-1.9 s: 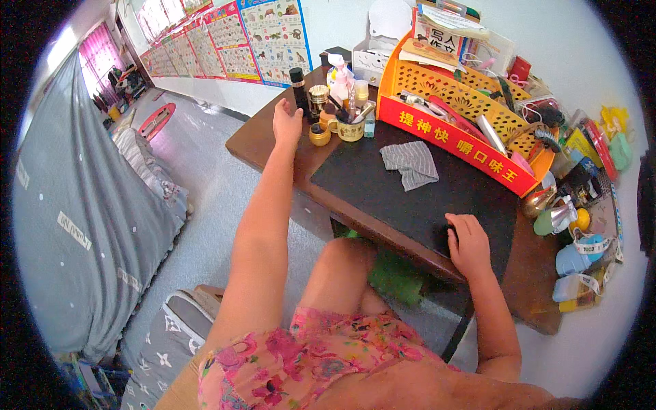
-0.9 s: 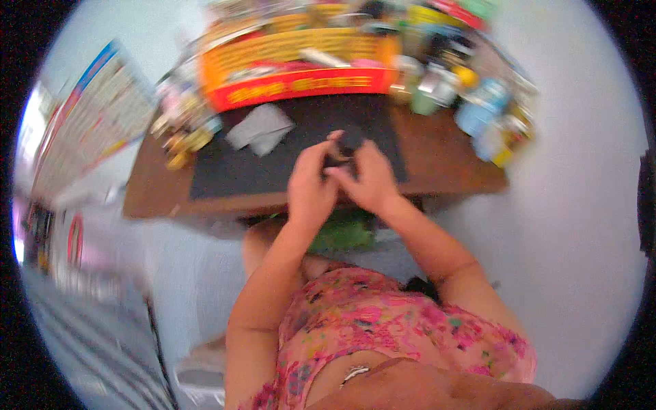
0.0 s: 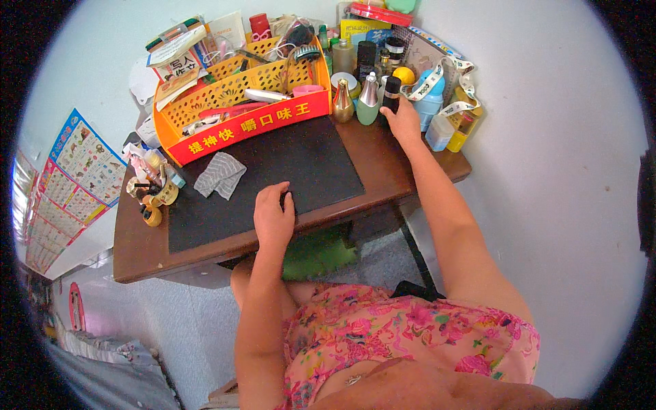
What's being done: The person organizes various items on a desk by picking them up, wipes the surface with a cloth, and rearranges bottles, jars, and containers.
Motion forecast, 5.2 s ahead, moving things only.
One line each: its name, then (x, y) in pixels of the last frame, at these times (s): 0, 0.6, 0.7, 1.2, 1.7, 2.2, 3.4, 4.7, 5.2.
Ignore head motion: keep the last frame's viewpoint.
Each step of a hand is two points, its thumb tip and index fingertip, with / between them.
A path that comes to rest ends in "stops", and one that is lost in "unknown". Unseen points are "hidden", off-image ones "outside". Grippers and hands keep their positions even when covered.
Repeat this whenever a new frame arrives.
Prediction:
cream mug with makeup tools: (166, 191) (166, 191) (166, 191) (166, 191) (166, 191) (166, 191) (292, 181) (399, 126) (399, 126)
left hand: (285, 193)/(283, 183) (287, 193)/(285, 183) (286, 194)/(284, 184) (235, 198)/(231, 190) (166, 206)/(138, 211) (158, 200)/(147, 196) (271, 190)/(272, 192) (343, 154)/(342, 149) (188, 206)/(189, 204)
right hand: (380, 108)/(393, 100) (380, 114)/(390, 104) (378, 114)/(388, 105) (323, 152)/(320, 145) (266, 197)/(264, 194) (265, 197)/(263, 195) (329, 177)/(327, 174) (414, 159)/(413, 155) (263, 182)/(259, 178)

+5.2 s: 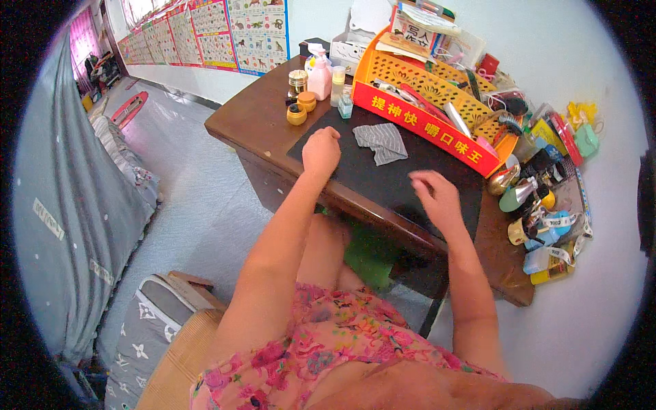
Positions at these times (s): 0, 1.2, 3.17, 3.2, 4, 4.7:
slim pale yellow bottle: (337, 85) (357, 64) (517, 214) stops
left hand: (331, 137)/(332, 136) (337, 138)/(341, 139) (328, 138)/(328, 135) (328, 138)/(329, 135) (334, 144)/(334, 143) (342, 147)/(343, 145)
right hand: (414, 181)/(413, 175) (348, 64)/(370, 41) (488, 218)/(493, 215) (488, 218)/(494, 215) (425, 170)/(428, 160) (319, 67)/(333, 62)

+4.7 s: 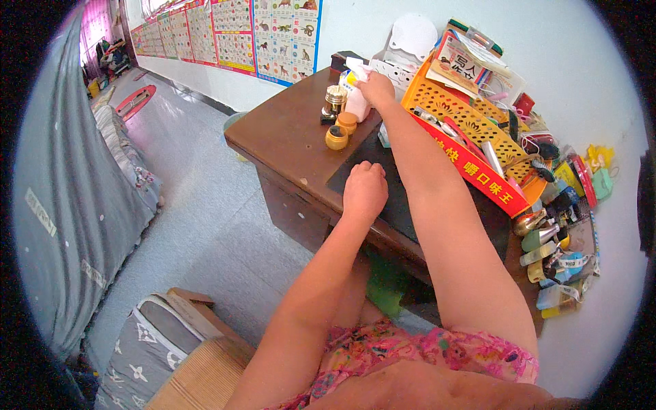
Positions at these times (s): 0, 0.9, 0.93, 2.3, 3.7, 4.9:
pink pump bottle: (358, 98) (539, 294) (540, 295) (543, 274) (548, 279) (548, 279)
amber jar with dark opening: (336, 137) (336, 137) (336, 137) (336, 137) (336, 137) (456, 234)
left hand: (377, 175)/(377, 173) (363, 166)/(361, 162) (362, 166)/(361, 162) (355, 166)/(354, 163) (335, 143)/(307, 123) (430, 238)/(439, 200)
right hand: (351, 82)/(366, 78) (547, 283)/(553, 275) (547, 283)/(553, 275) (529, 277)/(539, 286) (409, 238)/(410, 234) (444, 237)/(460, 220)

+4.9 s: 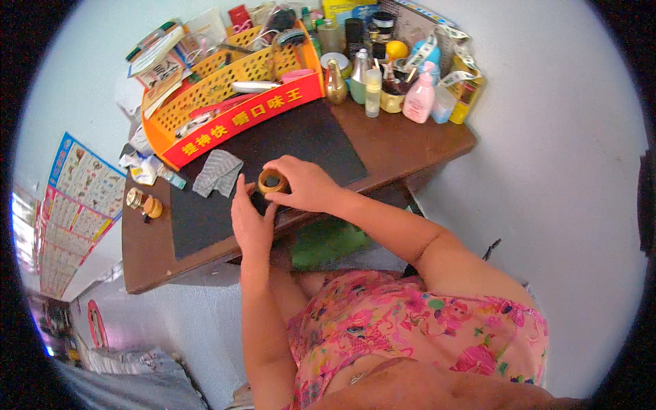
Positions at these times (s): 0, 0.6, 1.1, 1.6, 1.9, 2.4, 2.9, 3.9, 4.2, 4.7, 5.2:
amber jar with dark opening: (272, 182) (418, 122) (441, 85) stops
jar with orange lid: (153, 207) (153, 207) (153, 207) (153, 207) (153, 207) (153, 207) (156, 207) (388, 123) (388, 118) stops
left hand: (271, 200)/(239, 175) (248, 285)/(251, 272) outside outside/(283, 401) (208, 264)/(221, 250) (164, 225)/(151, 229) (165, 201)/(155, 206) (287, 184)/(274, 165) (284, 187)/(275, 170) (259, 189)/(253, 178) (149, 214)/(140, 210)
right hand: (269, 194)/(267, 167) (407, 124)/(424, 111) (435, 89)/(453, 83) (442, 96)/(454, 93) (423, 115)/(431, 108) (303, 202)/(295, 199) (302, 206)/(298, 200) (378, 125)/(393, 112) (382, 122)/(399, 109) (386, 126)/(396, 121) (343, 166)/(343, 161)

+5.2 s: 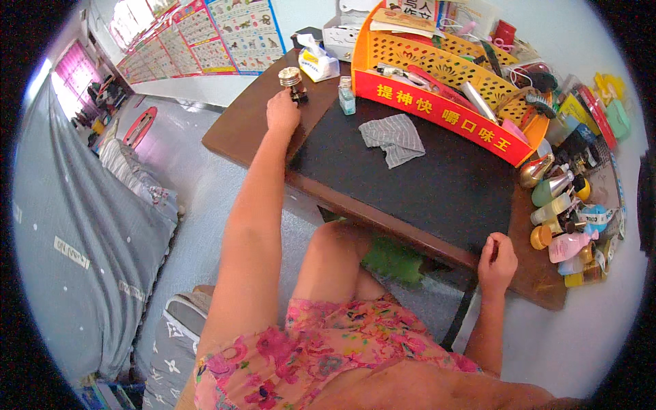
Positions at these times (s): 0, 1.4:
left hand: (292, 100)/(286, 89) (426, 197)/(431, 188)
right hand: (488, 239)/(491, 235) (517, 188)/(524, 197)

